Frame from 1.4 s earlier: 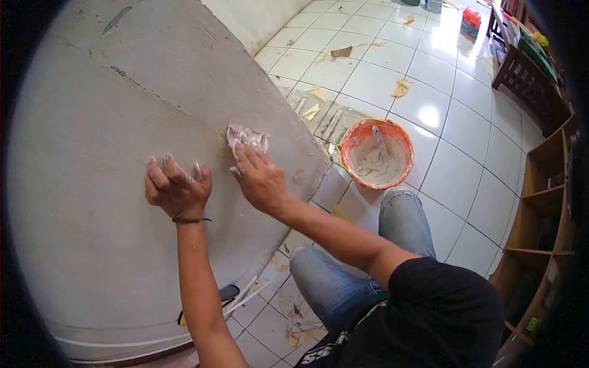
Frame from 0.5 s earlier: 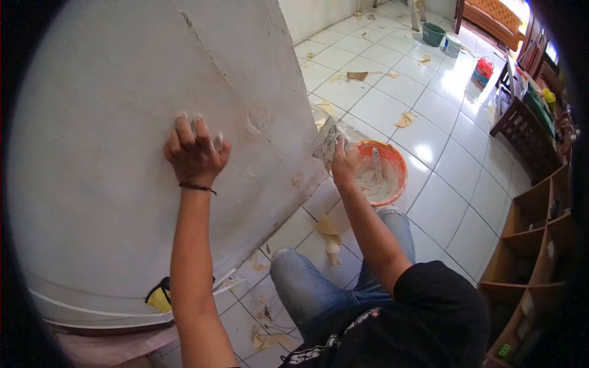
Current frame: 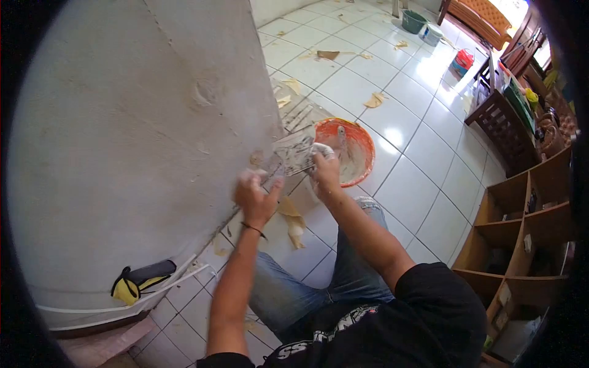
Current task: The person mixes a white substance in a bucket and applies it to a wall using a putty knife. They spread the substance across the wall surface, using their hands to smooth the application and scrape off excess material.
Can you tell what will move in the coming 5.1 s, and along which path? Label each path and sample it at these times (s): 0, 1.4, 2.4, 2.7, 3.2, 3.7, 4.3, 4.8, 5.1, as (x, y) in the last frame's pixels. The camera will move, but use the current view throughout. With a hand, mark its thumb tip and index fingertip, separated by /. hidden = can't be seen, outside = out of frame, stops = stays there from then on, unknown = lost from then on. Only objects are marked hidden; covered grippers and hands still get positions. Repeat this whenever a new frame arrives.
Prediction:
wide plaster-covered scraper: (294, 155) (296, 210) (289, 196) (285, 199) (279, 204) (285, 198) (209, 141) (252, 128) outside
narrow putty knife: (342, 141) hidden (312, 183) (321, 176) (315, 169) (331, 183) (337, 168) hidden hidden
left hand: (278, 181)/(261, 172) (292, 217)/(290, 215) (274, 198)/(278, 190) (266, 205)/(268, 195) (262, 210)/(266, 199) (260, 197)/(265, 185) (197, 160)/(190, 161) (235, 163)/(233, 157) (76, 157)/(45, 164)
right hand: (314, 149)/(312, 145) (344, 177)/(343, 173) (338, 184)/(329, 173) (348, 179)/(340, 169) (341, 168)/(332, 167) (351, 177)/(344, 177) (343, 175)/(347, 165) (247, 163)/(248, 146) outside

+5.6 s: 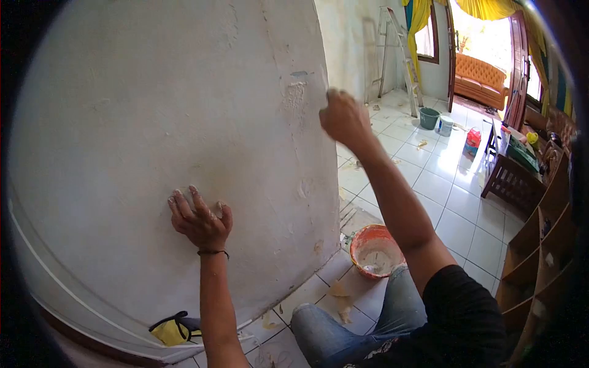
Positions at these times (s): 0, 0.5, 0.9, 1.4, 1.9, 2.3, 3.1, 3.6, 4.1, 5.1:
wide plaster-covered scraper: (302, 128) (290, 154) (304, 71) (313, 47) (304, 198) (377, 231) (336, 273) (334, 271) (342, 264) (346, 264)
narrow putty knife: hidden hidden hidden hidden hidden (369, 262) (369, 262) (368, 289) (371, 295) (367, 290)
orange bucket of white plaster: (377, 251) (377, 251) (377, 251) (377, 251) (377, 251) (377, 251) (377, 249) (371, 288) stops
left hand: (219, 203)/(192, 188) (219, 203)/(193, 188) (221, 206)/(193, 189) (222, 205)/(195, 188) (224, 201)/(197, 185) (285, 240)/(270, 223) (335, 282)/(334, 283) (333, 280)/(332, 279) (339, 272)/(339, 273) (341, 271)/(338, 273)
right hand: (328, 108)/(332, 103) (306, 170)/(298, 158) (304, 96)/(302, 73) (329, 69)/(323, 55) (316, 210)/(309, 201) (382, 230)/(380, 232) (378, 276)/(378, 274) (362, 292)/(369, 292) (365, 300)/(363, 305) (365, 297)/(365, 297)

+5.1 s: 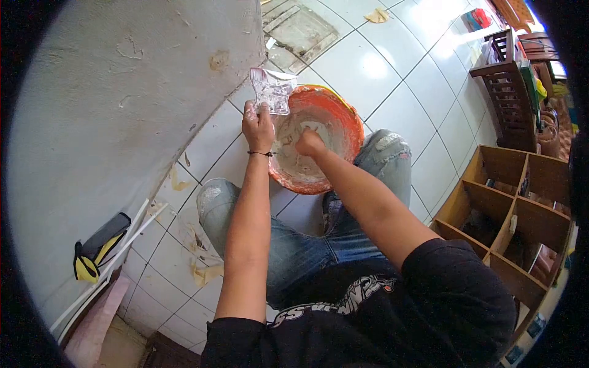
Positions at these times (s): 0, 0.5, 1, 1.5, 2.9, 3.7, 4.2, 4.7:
wide plaster-covered scraper: (272, 91) (273, 92) (273, 91) (272, 93) (271, 91) (273, 93) (282, 98) (294, 102)
narrow putty knife: (305, 132) (301, 134) (297, 137) (293, 140) (308, 149) (324, 151) (331, 116) (357, 98)
left hand: (262, 103)/(259, 105) (262, 102)/(259, 106) (264, 102)/(259, 104) (262, 103)/(259, 105) (261, 101)/(255, 103) (262, 103)/(259, 104) (258, 108)/(262, 105) (267, 100)/(269, 80)
right hand: (302, 141)/(302, 140) (288, 148)/(290, 146) (297, 142)/(298, 137) (311, 146)/(311, 146) (293, 146)/(296, 144) (315, 155)/(314, 154) (356, 130)/(337, 122) (385, 123)/(372, 98)

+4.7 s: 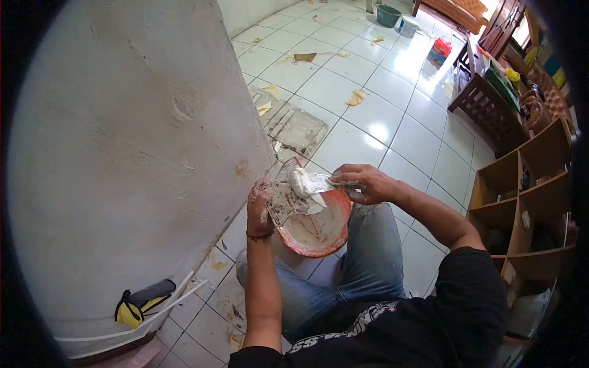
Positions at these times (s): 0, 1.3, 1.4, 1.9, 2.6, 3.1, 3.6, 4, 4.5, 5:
wide plaster-covered scraper: (290, 193) (285, 205) (276, 205) (270, 214) (259, 202) (189, 165) (213, 162) (168, 232) (184, 233) (174, 196)
narrow putty knife: (322, 183) (325, 225) (329, 222) (291, 197) (317, 192) stops
left hand: (274, 195)/(273, 182) (275, 218)/(271, 210) (266, 217)/(264, 211) (251, 216)/(259, 204) (249, 220)/(252, 212) (84, 223)/(58, 223) (70, 210)/(45, 211) (73, 210)/(46, 210) (74, 208)/(46, 209) (67, 213)/(42, 215)
right hand: (347, 192)/(332, 180) (323, 227)/(322, 225) (324, 220)/(320, 221) (308, 202)/(291, 194) (266, 232)/(262, 216) (185, 194)/(191, 173) (206, 175)/(208, 162) (185, 248)/(176, 230) (192, 242)/(191, 222) (172, 190)/(172, 190)

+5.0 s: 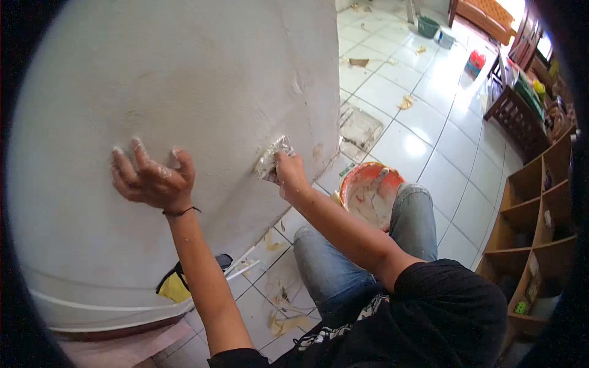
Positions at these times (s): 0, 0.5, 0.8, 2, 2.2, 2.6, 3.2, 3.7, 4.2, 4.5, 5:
wide plaster-covered scraper: (273, 158) (320, 72) (317, 134) (304, 175) (327, 166) (307, 176) (342, 161) (337, 167) (333, 173) (337, 154) (334, 168)
left hand: (172, 145)/(135, 139) (171, 148)/(137, 139) (172, 145)/(134, 137) (183, 141)/(144, 133) (183, 141)/(144, 134) (182, 141)/(144, 134) (170, 146)/(138, 139) (171, 148)/(134, 143) (183, 151)/(134, 149) (171, 153)/(127, 150) (180, 143)/(150, 138)
right hand: (274, 152)/(271, 153) (311, 88)/(319, 68) (315, 144)/(316, 127) (310, 180)/(313, 170) (325, 166)/(321, 167) (314, 186)/(310, 179) (338, 161)/(339, 163) (337, 169)/(336, 172) (333, 169)/(329, 172) (332, 158)/(333, 161) (334, 171)/(332, 174)

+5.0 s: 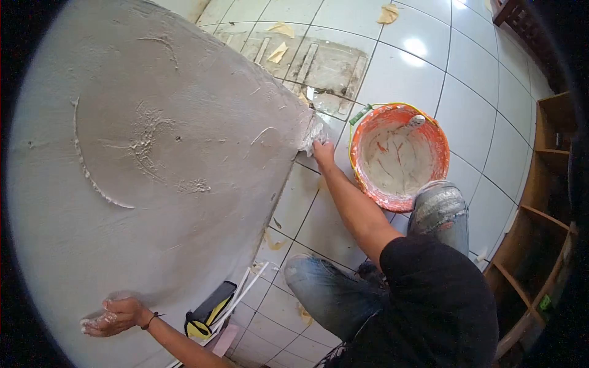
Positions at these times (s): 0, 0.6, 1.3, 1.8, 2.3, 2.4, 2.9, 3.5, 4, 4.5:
wide plaster-covered scraper: (315, 135) (297, 123) (299, 127) (193, 165) (310, 135) (305, 133) (237, 194) (299, 119) (300, 124) (216, 167)
right hand: (316, 140)/(314, 144) (298, 118)/(294, 123) (302, 132)/(299, 128) (229, 192)/(207, 162) (313, 137)/(309, 137) (303, 136)/(301, 136) (264, 205)/(250, 186) (301, 117)/(296, 120) (297, 137)/(293, 114) (243, 190)/(224, 171)

